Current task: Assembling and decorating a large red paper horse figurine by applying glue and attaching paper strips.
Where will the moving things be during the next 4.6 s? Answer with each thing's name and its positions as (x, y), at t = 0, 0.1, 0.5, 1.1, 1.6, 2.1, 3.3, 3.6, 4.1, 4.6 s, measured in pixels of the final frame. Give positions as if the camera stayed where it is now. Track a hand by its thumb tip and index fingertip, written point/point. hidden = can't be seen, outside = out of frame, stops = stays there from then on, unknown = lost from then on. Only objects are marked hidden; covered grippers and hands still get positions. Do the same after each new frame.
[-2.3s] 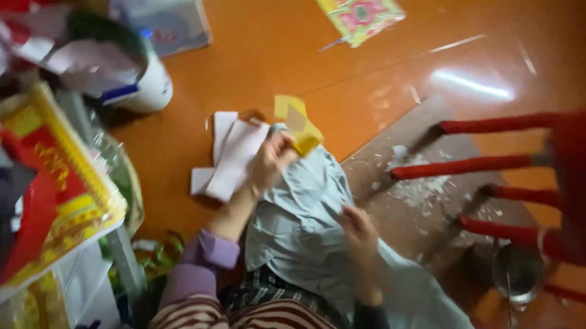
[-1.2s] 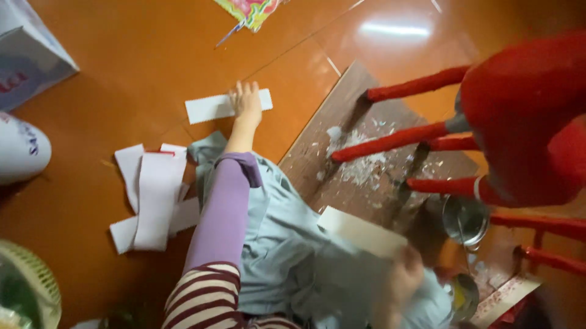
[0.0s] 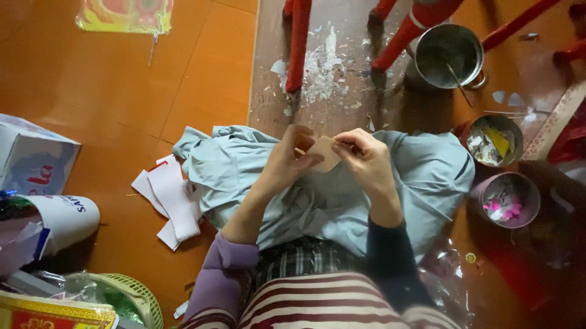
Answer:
yellow foil paper strip with zigzag edge: (323, 154) (325, 158) (324, 165) (318, 133) (310, 135) (309, 148) (308, 189) (307, 182) (311, 175) (312, 176)
left hand: (320, 157)/(313, 139) (321, 163)/(319, 141) (310, 187)/(321, 181) (260, 140)/(269, 138) (254, 145)/(262, 141) (249, 151)/(257, 148) (320, 192)/(324, 196) (319, 186)/(321, 189) (319, 171)/(324, 167) (318, 166)/(323, 170)
right hand: (334, 148)/(336, 142) (336, 151)/(337, 144) (351, 149)/(351, 145) (379, 127)/(379, 125) (370, 128)/(370, 126) (366, 140)/(368, 137) (356, 162)/(348, 161) (355, 147)/(346, 142) (318, 149)/(317, 150) (317, 151)/(317, 148)

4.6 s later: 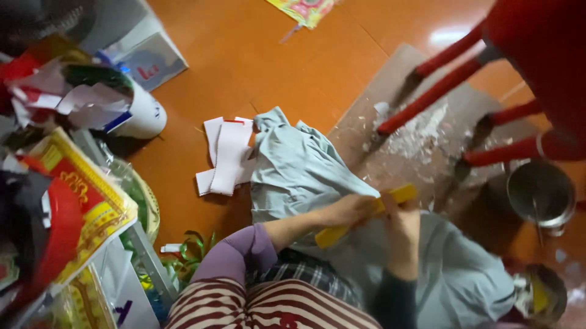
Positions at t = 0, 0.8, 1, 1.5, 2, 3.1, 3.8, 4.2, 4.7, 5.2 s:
yellow foil paper strip with zigzag edge: (366, 214) (367, 211) (382, 205) (421, 203) (455, 216) (331, 208) (336, 239) (352, 253) (369, 234) (349, 235)
left hand: (377, 209)/(378, 216) (376, 203)/(377, 211) (374, 208)/(373, 217) (380, 213)/(379, 223) (359, 208)/(361, 211) (351, 157)/(358, 159) (357, 201)/(358, 201) (375, 208)/(377, 208) (367, 192)/(366, 194) (375, 177)/(371, 184)
right hand: (385, 196)/(386, 194) (385, 204)/(385, 196) (399, 197)/(400, 197) (411, 198)/(409, 196) (446, 208)/(441, 207) (522, 319)/(519, 310) (443, 308)/(450, 302) outside outside outside

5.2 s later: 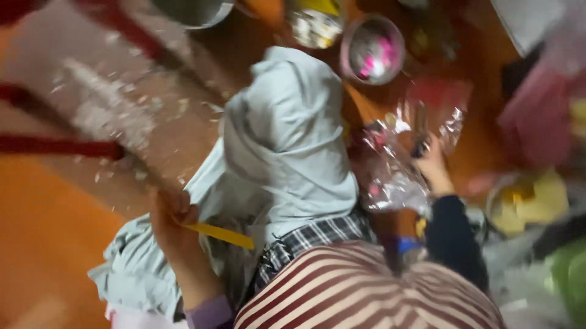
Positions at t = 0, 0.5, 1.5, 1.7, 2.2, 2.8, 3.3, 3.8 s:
yellow foil paper strip with zigzag edge: (218, 234) (109, 275) (62, 312) (62, 300) (49, 300) (37, 286) (33, 291) (32, 299)
black-handled pinking scissors: (419, 135) (308, 148) (188, 219) (192, 226) (186, 220) (188, 222) (188, 227) (190, 233)
left hand: (150, 199)/(159, 203) (140, 190)/(147, 191) (118, 228)/(133, 223) (116, 226)/(133, 224) (122, 230)/(138, 228) (125, 232)/(141, 227) (119, 234)/(135, 230) (120, 230)/(134, 230)
right hand: (413, 156)/(431, 131) (298, 160)/(296, 146) (195, 244)/(176, 213) (204, 252)/(178, 225) (196, 247)/(178, 218) (200, 250)/(181, 222) (201, 252)/(181, 223) (201, 255)/(169, 222)

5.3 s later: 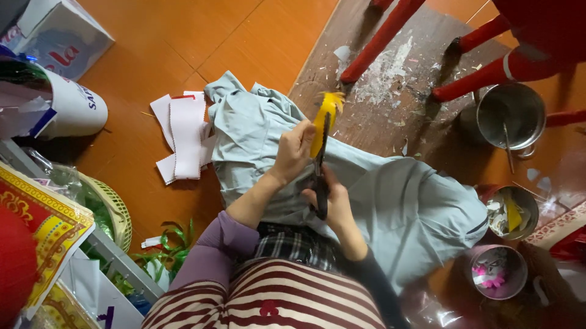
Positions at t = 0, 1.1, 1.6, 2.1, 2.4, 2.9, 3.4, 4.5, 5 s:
yellow foil paper strip with zigzag edge: (323, 123) (273, 43) (228, 62) stops
black-handled pinking scissors: (321, 174) hidden hidden hidden hidden hidden (408, 313) stops
left hand: (312, 125)/(309, 133) (276, 53)/(279, 46) (247, 91)/(243, 86) (201, 158)/(197, 152) (203, 138)/(195, 127) (323, 162)/(333, 155) (419, 231)/(432, 230) (419, 195)/(410, 185) (443, 216)/(434, 207)
right hand: (303, 192)/(314, 166) (462, 247)/(475, 234) unknown

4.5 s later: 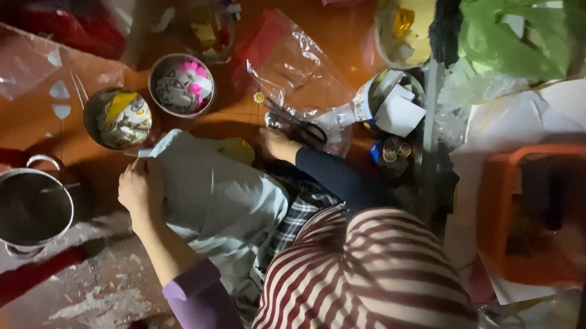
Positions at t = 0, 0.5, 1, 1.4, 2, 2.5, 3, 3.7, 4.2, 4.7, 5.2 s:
clear plastic bag of small decorations: (316, 128) (316, 128) (299, 100) (299, 90) outside outside outside hidden hidden hidden hidden
folded white paper sheet: outside outside outside outside outside outside outside (119, 265) (125, 278) (132, 267) (149, 264)
left hand: (150, 159)/(151, 162) (156, 134)/(157, 138) (168, 126)/(168, 131) (174, 117)/(173, 124) (185, 109)/(169, 99) (218, 136)/(211, 119) (218, 138)/(209, 121) (147, 298)/(119, 294) (170, 292)/(154, 287) (180, 290)/(173, 286) (193, 289)/(194, 280)
right hand: (264, 142)/(260, 139) (302, 130)/(296, 115) (314, 73)/(316, 77) (301, 57)/(305, 60) outside outside outside (194, 231)/(178, 204) (178, 261)/(160, 248) (194, 212)/(189, 208) (295, 145)/(292, 144)

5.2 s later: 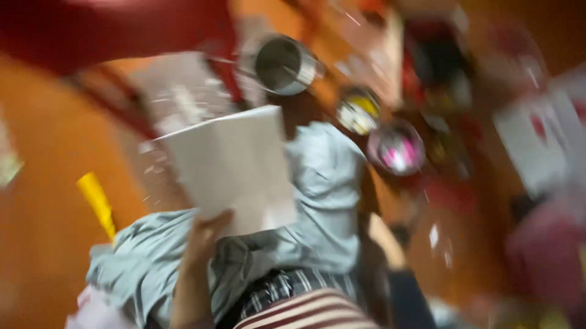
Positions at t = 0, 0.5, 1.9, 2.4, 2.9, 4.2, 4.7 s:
folded white paper sheet: (233, 172) (244, 168) (76, 227) stops
thin blue craft knife: hidden outside outside outside outside (78, 176) (121, 172)
left hand: (228, 218)/(231, 213) (231, 216)/(238, 208) (101, 242)/(91, 244) (146, 170)/(136, 164) (168, 179)/(166, 173) (98, 156)/(95, 157) (91, 126)/(93, 124)
right hand: (363, 219)/(361, 215) (289, 179)/(287, 159) (278, 185)/(275, 181) (273, 202)/(268, 194) (273, 179)/(270, 172) (196, 157)/(190, 152) (195, 158)/(190, 153)

